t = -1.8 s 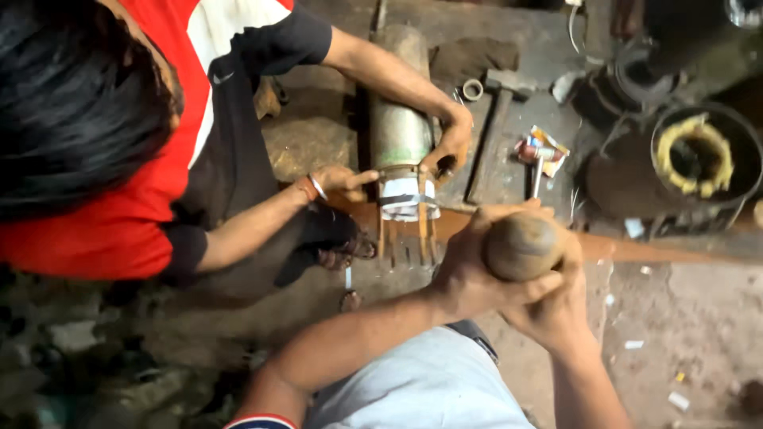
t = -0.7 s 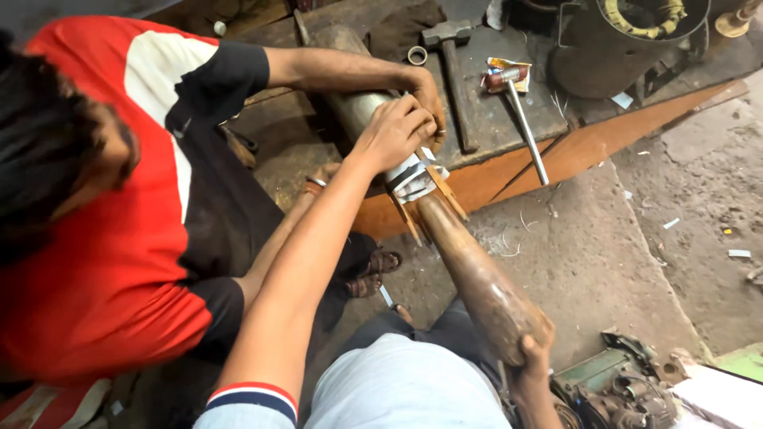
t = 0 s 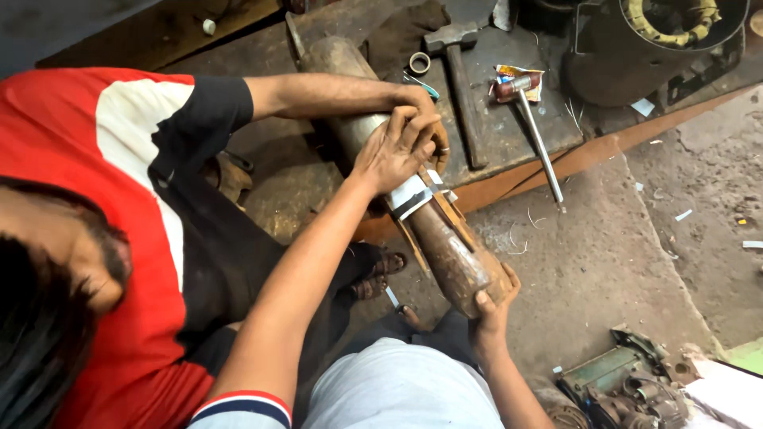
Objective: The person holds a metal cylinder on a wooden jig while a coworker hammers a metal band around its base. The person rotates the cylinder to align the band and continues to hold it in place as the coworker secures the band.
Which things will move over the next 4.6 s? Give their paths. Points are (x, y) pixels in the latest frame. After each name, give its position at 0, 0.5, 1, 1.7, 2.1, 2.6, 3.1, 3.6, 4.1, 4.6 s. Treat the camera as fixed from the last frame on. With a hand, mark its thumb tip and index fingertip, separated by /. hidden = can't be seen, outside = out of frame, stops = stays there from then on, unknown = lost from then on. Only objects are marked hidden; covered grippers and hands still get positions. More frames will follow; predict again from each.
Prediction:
tapered wooden mandrel: (451, 256) (441, 243) (439, 243) (441, 233) (445, 234) (526, 324) (731, 220) outside outside outside
left hand: (433, 147)/(434, 117) (431, 144)/(433, 115) (430, 143)/(431, 112) (429, 139)/(427, 110) (420, 146)/(435, 125) (393, 165)/(385, 144) (600, 212)/(560, 152) outside (427, 63)/(407, 38) (407, 173)/(407, 153)
right hand: (482, 298)/(506, 266) (458, 284)/(496, 258) (451, 279)/(486, 253) (445, 270)/(492, 245) (442, 273)/(490, 243) (569, 388)/(590, 338) (748, 293)/outside (584, 70)/outside (530, 12)/outside (529, 28)/outside

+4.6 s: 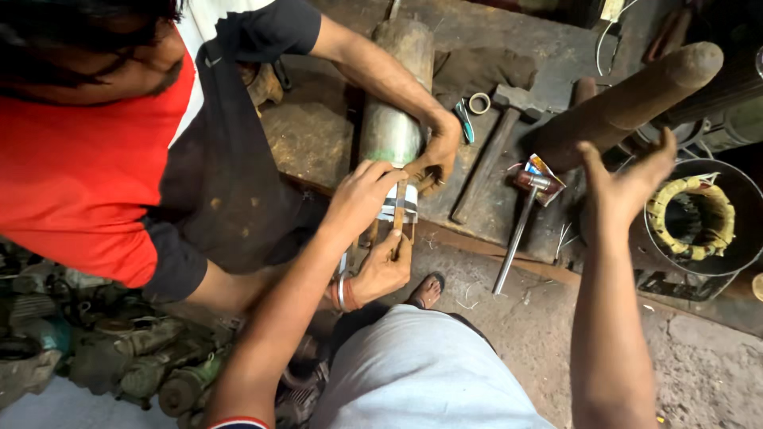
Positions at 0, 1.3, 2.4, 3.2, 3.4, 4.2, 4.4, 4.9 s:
roll of black tape: (478, 104) (478, 104) (483, 89) (451, 206) (443, 235) (455, 212) (450, 211) (435, 222)
left hand: (388, 189)/(402, 173) (367, 183)/(388, 193) (354, 222)/(354, 215) (360, 253)/(369, 248) (358, 241)/(365, 240) (376, 191)/(364, 193) (378, 194)/(366, 191) (372, 198)/(348, 184)
right hand: (583, 151)/(664, 134) (422, 198)/(409, 199) (483, 113)/(484, 96) (446, 266)/(450, 243) (442, 249)/(454, 237) (437, 213)/(452, 200) (439, 214)/(447, 208) (434, 221)/(440, 208)

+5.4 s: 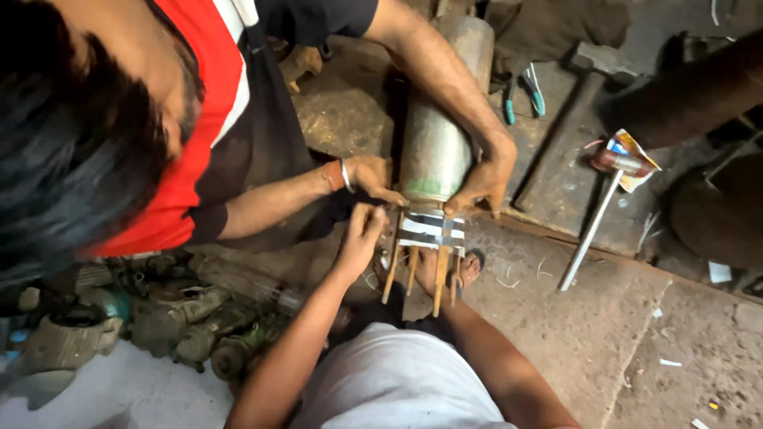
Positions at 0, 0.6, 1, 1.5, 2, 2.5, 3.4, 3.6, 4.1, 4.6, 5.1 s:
roll of black tape: hidden hidden hidden hidden hidden hidden (511, 237) (484, 239) (493, 243) (524, 234) (470, 277)
left hand: (381, 214)/(380, 212) (406, 221)/(413, 210) (405, 208)/(419, 209) (436, 223)/(441, 220) (409, 201)/(429, 207) (416, 213)/(432, 218) (389, 237)/(391, 233) (388, 235)/(384, 231) (440, 242)/(430, 216) (454, 237)/(434, 212) (442, 239)/(443, 211)
right hand: (406, 253)/(406, 244) (497, 254)/(489, 252) (476, 224)/(452, 227) (479, 220)/(459, 221) (477, 218)/(469, 211) (461, 217)/(461, 209) (504, 233)/(507, 243) (480, 240)/(484, 239) (481, 240)/(484, 244) (504, 228)/(511, 237) (449, 279)/(465, 270)

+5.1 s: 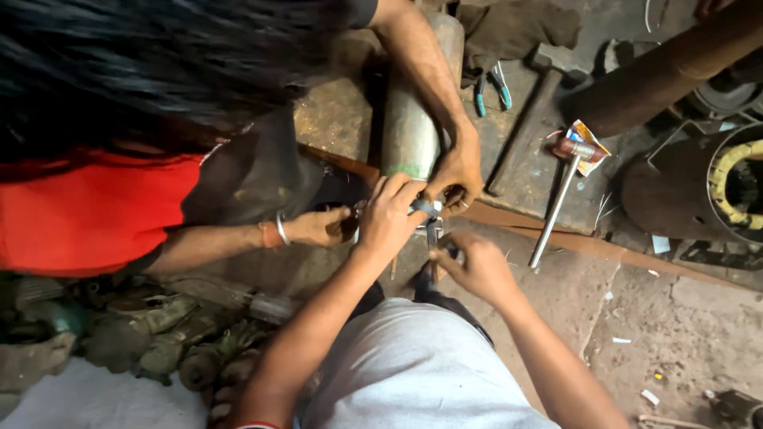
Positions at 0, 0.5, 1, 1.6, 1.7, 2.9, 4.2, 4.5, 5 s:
metal cylinder motor housing: (414, 119) (414, 119) (414, 119) (414, 119) (414, 119) (414, 119) (454, 100) (449, 100) (447, 96)
left hand: (424, 214)/(423, 185) (418, 217)/(419, 190) (425, 221)/(432, 206) (421, 217)/(431, 203) (422, 219)/(431, 200) (442, 206)/(438, 190) (446, 185)/(397, 158) (445, 186)/(399, 156) (446, 190)/(402, 161)
right hand: (433, 254)/(448, 245) (419, 246)/(417, 264) (424, 248)/(430, 258) (428, 242)/(420, 253) (426, 239)/(418, 250) (668, 215)/(639, 206) (472, 183)/(488, 149) (447, 162)/(480, 121) (441, 156)/(483, 108)

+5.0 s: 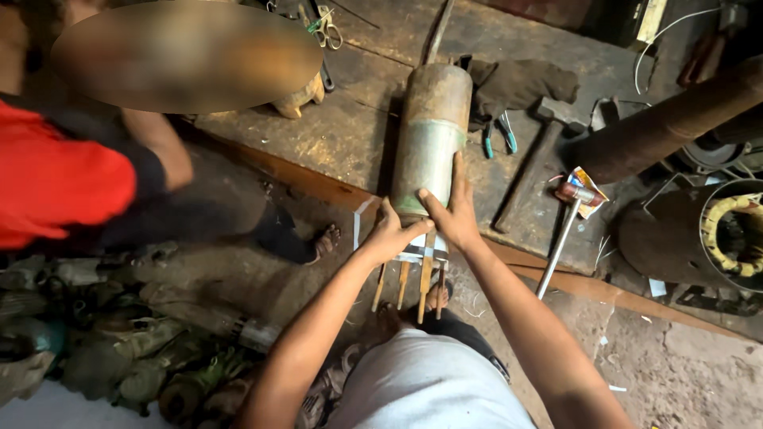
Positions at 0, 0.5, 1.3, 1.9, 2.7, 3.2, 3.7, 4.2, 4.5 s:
metal cylinder motor housing: (430, 143) (430, 136) (428, 154) (440, 165) (447, 160) (448, 164) (435, 165) (432, 168) (444, 165)
small yellowish oil bottle: outside outside outside outside outside outside outside (563, 250) (453, 215)
left hand: (426, 228)/(388, 200) (429, 217)/(384, 192) (425, 214)/(378, 195) (431, 219)/(381, 189) (433, 219)/(389, 185) (426, 224)/(393, 191) (425, 220)/(384, 190) (428, 220)/(388, 191) (412, 232)/(405, 203)
right hand: (422, 196)/(463, 157) (423, 186)/(460, 147) (479, 194)/(489, 172) (476, 206)/(486, 190) (485, 233)/(485, 222) (496, 245)/(499, 228) outside (560, 270)/(578, 228) (434, 250)/(448, 210)

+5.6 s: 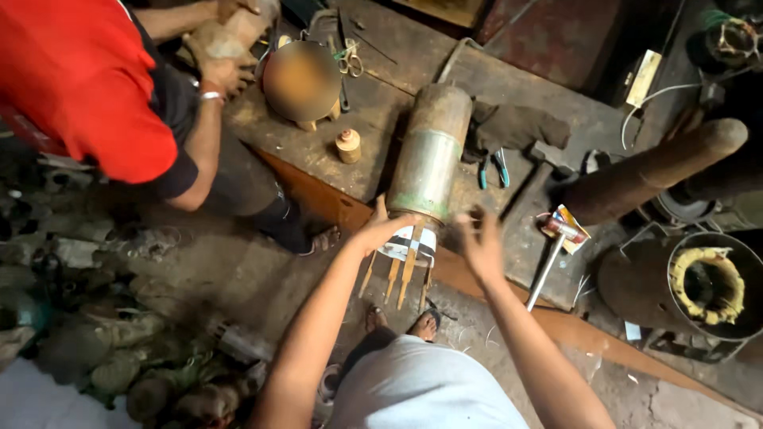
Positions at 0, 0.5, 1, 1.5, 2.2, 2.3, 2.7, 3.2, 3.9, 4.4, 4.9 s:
right hand: (464, 224)/(476, 211) (427, 223)/(424, 226) (470, 222)/(473, 224) (477, 214)/(476, 220) (479, 213)/(475, 218) (480, 212)/(475, 217) (482, 214)/(476, 218) (482, 214)/(477, 218) (484, 218)/(478, 222) (482, 220)/(476, 220) (480, 223)/(477, 225)

